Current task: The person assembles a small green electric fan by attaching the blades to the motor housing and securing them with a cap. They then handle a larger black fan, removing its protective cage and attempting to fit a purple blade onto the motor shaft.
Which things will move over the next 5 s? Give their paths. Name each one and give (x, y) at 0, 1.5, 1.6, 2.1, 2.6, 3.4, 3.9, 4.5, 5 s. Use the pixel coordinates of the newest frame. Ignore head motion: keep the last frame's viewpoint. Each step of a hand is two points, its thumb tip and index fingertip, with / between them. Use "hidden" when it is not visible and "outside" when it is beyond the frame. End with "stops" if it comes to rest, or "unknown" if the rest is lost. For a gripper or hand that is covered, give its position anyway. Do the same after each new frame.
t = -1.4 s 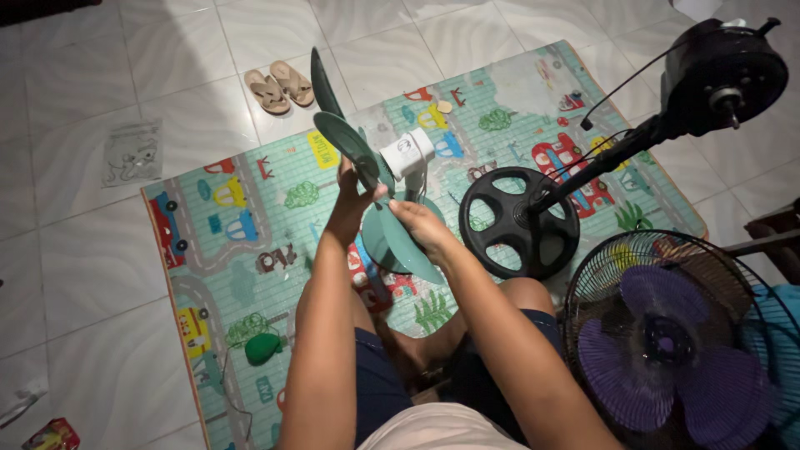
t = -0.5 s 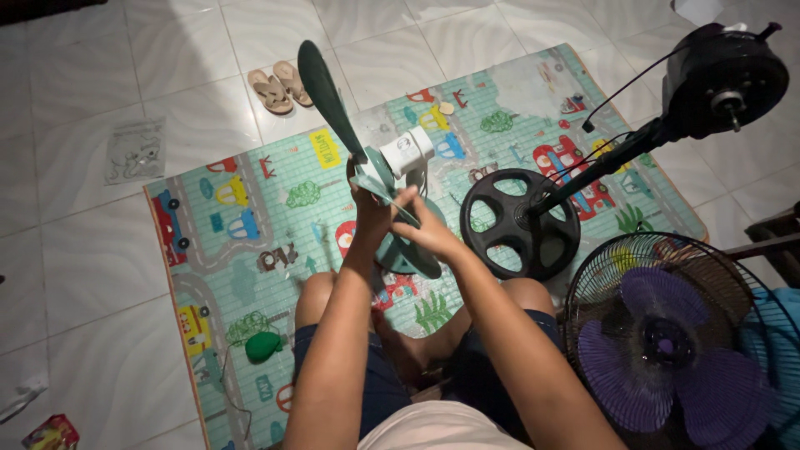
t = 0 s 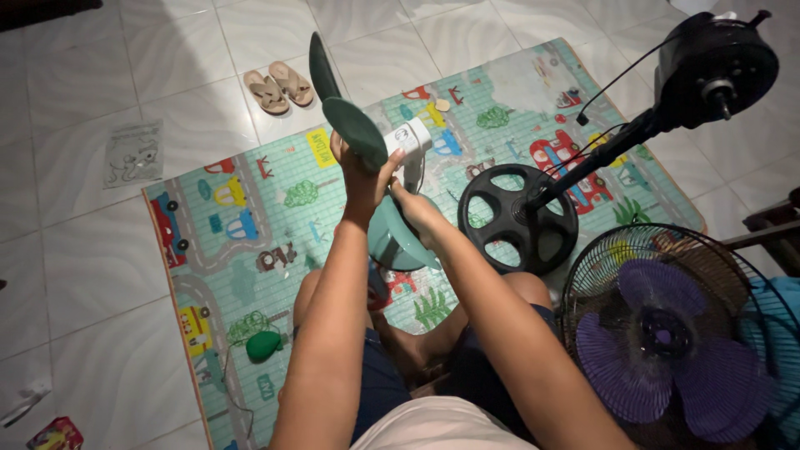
left hand: (400, 157)/(366, 131) (397, 179)/(370, 141) (384, 178)/(350, 130) (368, 188)/(387, 181) (371, 186)/(384, 181) (378, 174)/(406, 165) (378, 192)/(378, 195) (398, 154)/(355, 111) (402, 210)/(371, 161)
right hand: (395, 183)/(380, 202) (393, 194)/(381, 205) (400, 186)/(382, 208) (441, 177)/(425, 178) (399, 216)/(407, 203) (396, 176)/(408, 184) (394, 183)/(384, 208) (390, 183)/(383, 200) (403, 192)/(388, 212)

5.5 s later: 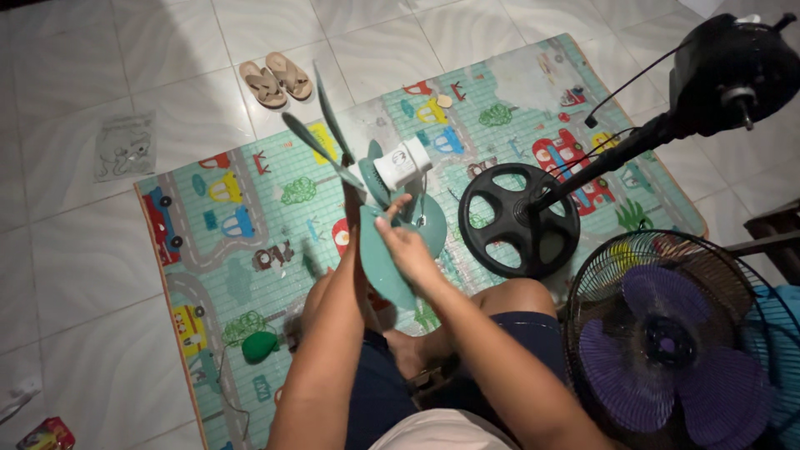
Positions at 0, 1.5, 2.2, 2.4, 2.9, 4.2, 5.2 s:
small green fan with white motor: (380, 174) (396, 180) (406, 180) (400, 177) (391, 173) (400, 183) (404, 190)
left hand: (399, 203)/(368, 172) (376, 184)/(373, 161) (391, 190)/(373, 163) (403, 192)/(362, 159) (399, 197)/(361, 160) (367, 210)/(357, 189) (366, 201)/(360, 190)
right hand: (383, 223)/(379, 247) (380, 227)/(408, 216) (391, 238)/(401, 250) (377, 228)/(398, 228) (390, 216)/(382, 223) (429, 198)/(437, 185) (403, 234)/(412, 223)

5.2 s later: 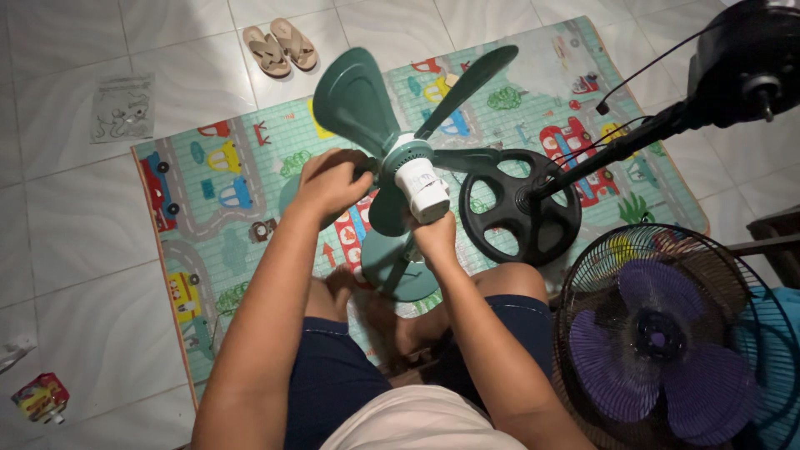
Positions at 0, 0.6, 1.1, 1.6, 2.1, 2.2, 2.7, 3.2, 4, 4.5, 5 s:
small green fan with white motor: (409, 166) (406, 166) (408, 166) (412, 173) (411, 175) (411, 175) (415, 180) (406, 182) (410, 177) (412, 180) (418, 185)
left hand: (368, 175)/(363, 164) (372, 178)/(366, 169) (370, 128)/(354, 161) (366, 127)/(353, 159) (366, 125)/(353, 159) (367, 125)/(355, 158) (393, 164)/(379, 161) (397, 171)/(389, 170) (410, 169)/(394, 172) (417, 164)/(396, 166) (413, 173)/(400, 167)
right hand: (405, 212)/(414, 202) (404, 214)/(413, 200) (425, 235)/(428, 206) (446, 181)/(445, 173) (423, 194)/(426, 183) (424, 195)/(427, 184) (360, 143)/(420, 56) (340, 133)/(399, 51) (410, 67)/(406, 112) (455, 72)/(426, 90) (472, 84)/(445, 94)

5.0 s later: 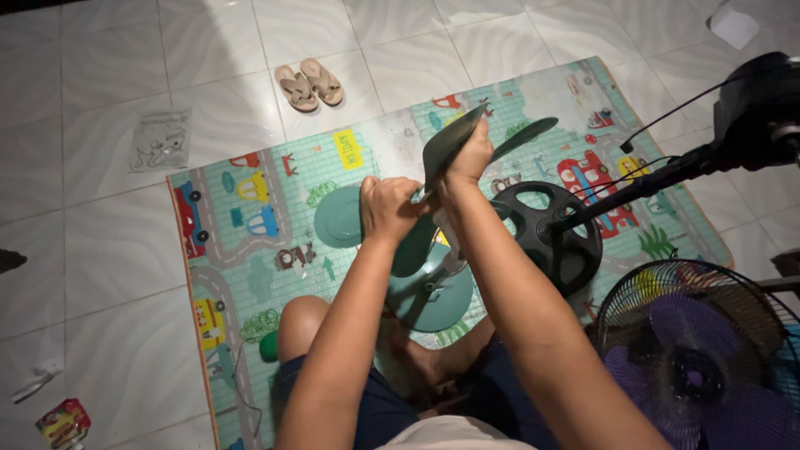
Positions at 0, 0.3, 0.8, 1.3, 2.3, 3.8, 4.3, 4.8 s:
small green fan with white motor: (435, 215) (435, 219) (433, 210) (436, 204) (454, 197) (357, 182) (292, 187) (393, 234)
left hand: (431, 204)/(418, 198) (435, 204)/(419, 199) (425, 155)/(422, 153) (418, 147)/(411, 150) (423, 181)/(406, 171) (358, 180)/(377, 186) (294, 195)/(324, 191) (581, 288)/(561, 282)
right hand: (486, 119)/(460, 128) (486, 120)/(461, 129) (446, 127)/(443, 138) (432, 154)/(468, 147) (482, 156)/(488, 146) (414, 225)/(410, 207) (560, 298)/(549, 292) outside

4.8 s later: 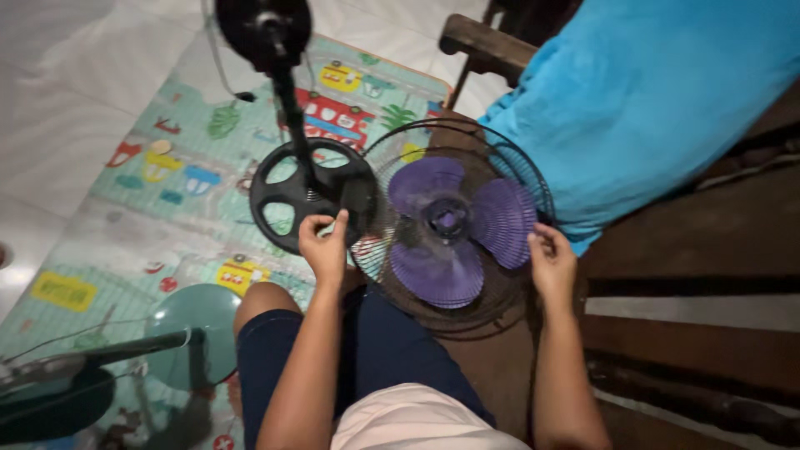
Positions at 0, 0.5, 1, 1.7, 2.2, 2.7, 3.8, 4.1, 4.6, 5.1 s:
black wire rear fan grille: (448, 217) (456, 216) (458, 218) (467, 195) (391, 122) (303, 65) (281, 28) stops
left hand: (341, 214)/(328, 222) (354, 211)/(343, 196) (361, 216)/(347, 191) (360, 195)/(347, 180) (255, 184)/(229, 153) (167, 167)/(151, 151) (182, 135)/(129, 118) (195, 133)/(117, 118) (196, 138)/(135, 123) (184, 136)/(129, 121)
right hand: (531, 239)/(535, 228) (539, 259)/(552, 255) (530, 271)/(537, 266) (578, 252)/(561, 250) (524, 179)/(509, 172) (453, 105)/(443, 98) (431, 69)/(421, 63) (427, 68)/(418, 61) (428, 69)/(418, 61) (422, 69)/(412, 64)

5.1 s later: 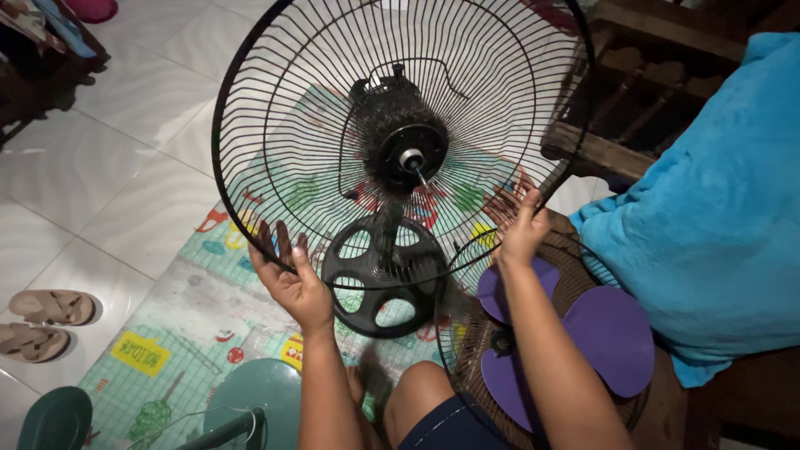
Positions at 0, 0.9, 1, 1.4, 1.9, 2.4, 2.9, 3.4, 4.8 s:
black wire rear fan grille: (409, 155) (410, 148) (410, 147) (406, 144) (411, 147) (411, 144) (406, 148) (411, 142) (428, 144)
black plastic lock nut: (502, 341) (502, 341) (502, 341) (502, 341) (502, 341) (502, 341) (502, 341) (505, 342) (433, 167)
left hand: (298, 251)/(252, 236) (321, 241)/(309, 228) (320, 241)/(309, 229) (320, 240)/(302, 227) (321, 241)/(303, 229) (323, 241)/(302, 228) (322, 245)/(302, 234) (322, 239)/(302, 227) (332, 241)/(327, 236)
right hand: (539, 191)/(522, 180) (495, 197)/(527, 182) (457, 203)/(475, 178) (423, 179)/(424, 166) (425, 188)/(434, 166) (533, 282)/(534, 271) (590, 329)/(547, 324) (498, 353)/(507, 331) (422, 188)/(448, 152)

